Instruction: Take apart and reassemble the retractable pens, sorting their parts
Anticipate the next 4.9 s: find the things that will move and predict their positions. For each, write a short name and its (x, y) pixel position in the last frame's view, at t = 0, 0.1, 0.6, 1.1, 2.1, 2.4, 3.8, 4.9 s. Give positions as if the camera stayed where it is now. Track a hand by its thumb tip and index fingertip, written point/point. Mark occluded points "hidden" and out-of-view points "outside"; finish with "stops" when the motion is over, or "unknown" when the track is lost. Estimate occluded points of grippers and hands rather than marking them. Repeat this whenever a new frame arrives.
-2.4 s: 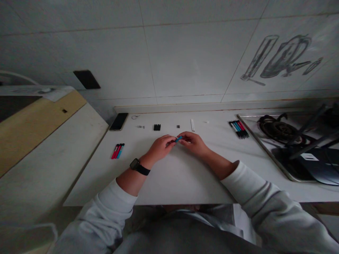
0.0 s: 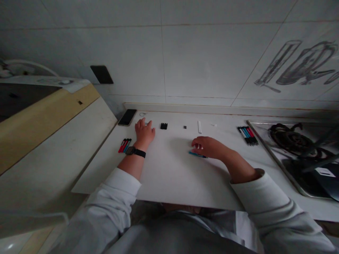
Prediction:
black pen grip: (167, 126) (167, 126) (167, 126) (169, 128) (191, 133) (190, 137) (187, 141) (185, 140)
silver pen tip: hidden hidden hidden hidden (176, 135) (178, 138) stops
left hand: (153, 129)/(152, 123) (154, 129)/(152, 123) (154, 130)/(153, 127) (153, 130)/(154, 129) (175, 136)/(177, 137) (176, 139)/(179, 138) (180, 141)/(179, 143) (179, 141)/(178, 141)
right hand: (193, 151)/(193, 149) (191, 145)/(192, 145) (176, 130)/(171, 125) (173, 128)/(170, 127) (192, 135)/(188, 133) (191, 140)/(186, 137) (188, 143)/(185, 141) (188, 143)/(186, 140)

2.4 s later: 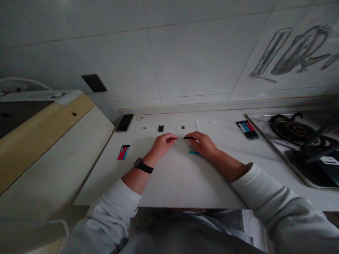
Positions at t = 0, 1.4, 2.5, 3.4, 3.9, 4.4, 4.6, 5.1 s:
black pen grip: (188, 138) (186, 141) (184, 141) (180, 142) stops
right hand: (190, 140)/(185, 137) (187, 143)/(184, 141) (187, 143)/(185, 140) (184, 137)/(183, 139) (188, 130)/(185, 128) (189, 130)/(185, 127) (188, 131)/(186, 130) (191, 131)/(186, 131)

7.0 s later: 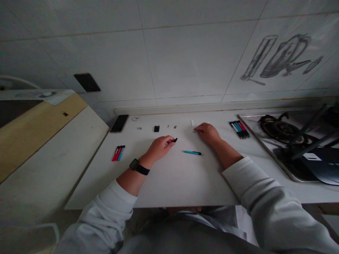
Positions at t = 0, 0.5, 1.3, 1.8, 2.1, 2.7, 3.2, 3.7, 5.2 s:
light blue pen barrel: (193, 152) (193, 152) (193, 152) (193, 152) (193, 152) (193, 152) (193, 152) (187, 137) (182, 143)
thin white ink refill: (194, 131) (195, 128) (193, 133) (184, 139) (183, 140) (181, 143) hidden hidden hidden
left hand: (174, 144)/(175, 142) (174, 144)/(175, 143) (174, 143)/(175, 142) (173, 143)/(174, 142) (174, 144)/(174, 142) (175, 145)/(176, 144) (169, 139)/(170, 138) (170, 139)/(171, 138) (174, 144)/(175, 146)
right hand: (198, 131)/(194, 130) (198, 136)/(196, 137) (195, 139)/(193, 140) (186, 139)/(182, 140) (185, 140)/(181, 141) (180, 144)/(177, 142) (186, 145)/(188, 144) (186, 137)/(186, 136) (183, 143)/(180, 143)

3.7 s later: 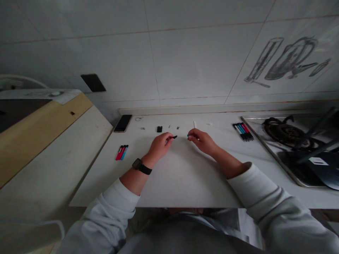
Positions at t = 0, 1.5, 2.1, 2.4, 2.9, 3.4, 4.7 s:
light blue pen barrel: (191, 138) (186, 143) stops
black pen grip: (174, 137) (180, 143) stops
left hand: (172, 140)/(173, 139) (177, 145)/(178, 147) (176, 141)/(176, 142) (176, 143)/(175, 146) (176, 144)/(175, 145) (177, 145)/(177, 142) (176, 144)/(176, 146)
right hand: (189, 138)/(188, 137) (185, 144)/(183, 144) stops

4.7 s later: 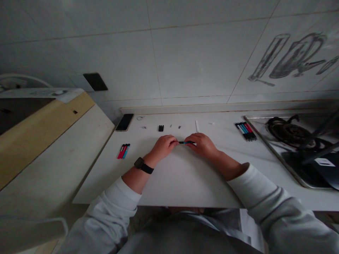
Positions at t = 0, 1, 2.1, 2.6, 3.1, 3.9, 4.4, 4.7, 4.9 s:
light blue pen barrel: (187, 143) (189, 136) (197, 133) (215, 121) (255, 116) (236, 124) stops
black pen grip: (181, 143) (183, 143) (195, 141) (210, 129) (246, 120) hidden hidden hidden hidden
silver pen tip: hidden (181, 145) (194, 146) (207, 134) hidden hidden hidden hidden hidden
right hand: (187, 143)/(185, 143) (192, 134)/(190, 132) (199, 127)/(200, 122) (219, 115)/(223, 111) (257, 110)/(266, 107) (236, 126)/(236, 125) stops

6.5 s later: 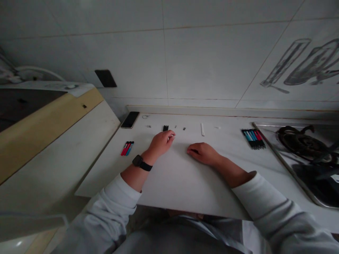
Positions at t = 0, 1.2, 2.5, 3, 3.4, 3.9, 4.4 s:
light blue pen barrel: (130, 148) hidden (180, 145) (182, 141) (179, 140) (179, 145) (179, 143)
right hand: (189, 152)/(189, 155) (189, 152)/(188, 154) (190, 149)/(187, 147) (187, 149)/(186, 150) (191, 147)/(189, 148) (217, 128)/(216, 124) (222, 131)/(222, 125)

